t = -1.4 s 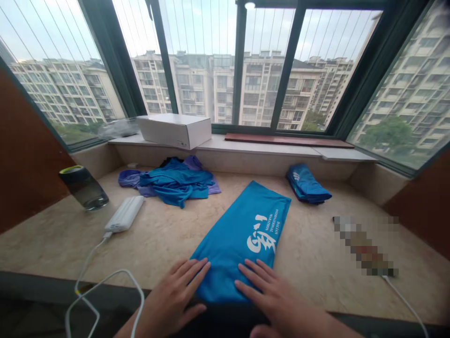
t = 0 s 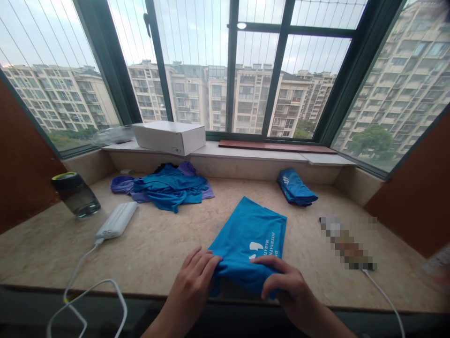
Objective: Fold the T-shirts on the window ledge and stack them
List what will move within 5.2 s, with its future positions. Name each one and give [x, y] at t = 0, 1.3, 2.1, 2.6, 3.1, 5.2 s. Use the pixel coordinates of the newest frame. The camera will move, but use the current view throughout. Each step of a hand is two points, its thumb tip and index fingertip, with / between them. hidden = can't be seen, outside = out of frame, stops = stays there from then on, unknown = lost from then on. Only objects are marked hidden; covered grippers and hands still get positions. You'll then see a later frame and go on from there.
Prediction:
blue T-shirt with white print: [247, 249] [256, 251] [259, 250] [264, 251] [259, 232] [298, 183]
left hand: [209, 269]/[224, 261] [231, 283]/[249, 250] [234, 227]/[239, 217] [255, 257]/[259, 237] [267, 224]/[266, 227] [252, 218]/[261, 233]
right hand: [272, 284]/[263, 301] [281, 303]/[262, 279] [277, 238]/[280, 236] [281, 284]/[267, 244] [289, 209]/[278, 207] [259, 226]/[254, 221]

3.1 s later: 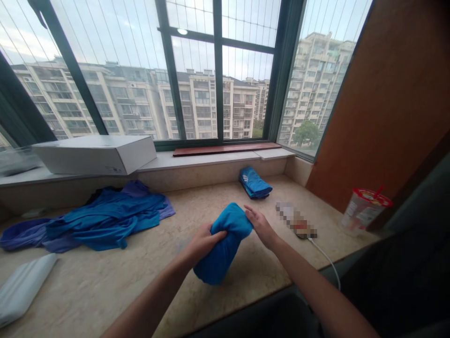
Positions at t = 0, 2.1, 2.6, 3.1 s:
blue T-shirt with white print: [224, 242] [255, 181] stops
blue T-shirt with white print: [109, 219] [109, 219] [117, 217] [123, 215]
left hand: [228, 232]/[228, 234] [214, 230]/[227, 242] unknown
right hand: [246, 210]/[238, 210] [225, 235]/[221, 230] [230, 220]/[225, 220] [228, 221]/[223, 222]

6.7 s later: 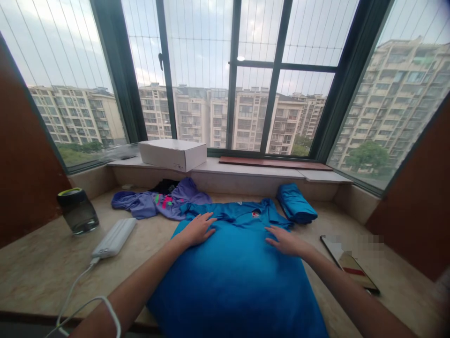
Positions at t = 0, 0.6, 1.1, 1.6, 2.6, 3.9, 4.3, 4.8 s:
blue T-shirt with white print: [236, 268] [241, 267] [241, 251] [232, 254] [223, 259] [220, 267] [228, 268] [235, 265]
left hand: [213, 230]/[217, 221] [226, 238]/[235, 233] [222, 198]/[223, 188] [199, 217]/[196, 208] [176, 202]/[176, 203] [197, 206]/[202, 214] [202, 215]/[212, 211] [212, 212]/[212, 213]

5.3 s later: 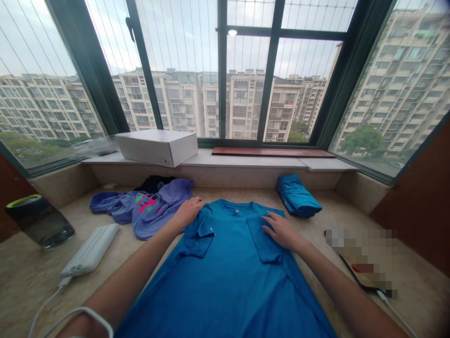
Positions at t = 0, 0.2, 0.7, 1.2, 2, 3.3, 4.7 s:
blue T-shirt with white print: [229, 268] [230, 269] [234, 270] [227, 269] [235, 266] [235, 271] [229, 287]
left hand: [196, 209]/[206, 205] [197, 223]/[209, 218] [212, 208]/[212, 199] [205, 211]/[208, 204] [197, 201]/[197, 201] [206, 215]/[210, 213] [182, 282]/[193, 272]
right hand: [264, 228]/[262, 217] [264, 230]/[262, 220] [268, 218]/[266, 210] [269, 215]/[269, 208] [279, 198]/[275, 197] [278, 222]/[274, 217] [284, 289]/[274, 271]

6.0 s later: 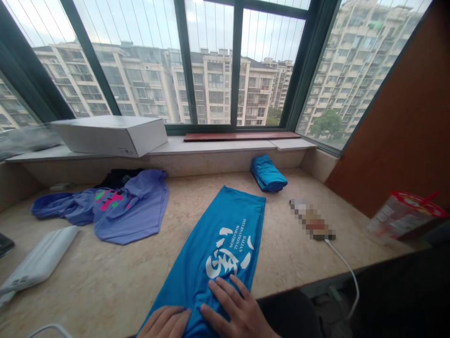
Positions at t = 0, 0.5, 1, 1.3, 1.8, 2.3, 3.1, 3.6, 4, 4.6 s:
blue T-shirt with white print: [218, 258] [232, 259] [233, 267] [239, 250] [240, 237] [237, 237] [239, 237] [234, 234] [225, 240] [216, 242]
right hand: [215, 327]/[200, 313] [246, 297]/[243, 273] [260, 293]/[254, 280] [256, 221]/[259, 230] [257, 208]/[257, 200] [246, 228]/[242, 215] [291, 224]/[286, 223] [267, 266]/[257, 261] [255, 220]/[252, 218] [238, 249]/[227, 232]

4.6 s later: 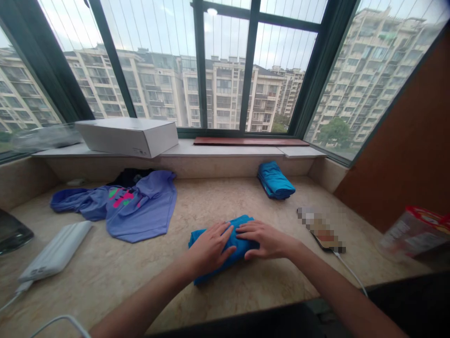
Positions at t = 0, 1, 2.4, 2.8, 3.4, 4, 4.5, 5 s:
blue T-shirt with white print: [224, 246] [243, 219] [269, 187] [278, 188] [255, 185] [248, 185] [248, 197] [248, 197]
purple T-shirt with pink and green print: [134, 203] [134, 203] [134, 203] [134, 203] [134, 203] [134, 203] [148, 206] [166, 210]
left hand: [232, 248]/[236, 229] [231, 231]/[232, 229] unknown
right hand: [246, 255]/[236, 237] [247, 205]/[238, 203] [241, 228]/[234, 212] [257, 192]/[249, 187] [242, 194]/[246, 188] [247, 188]/[249, 182] [227, 214]/[223, 200] unknown

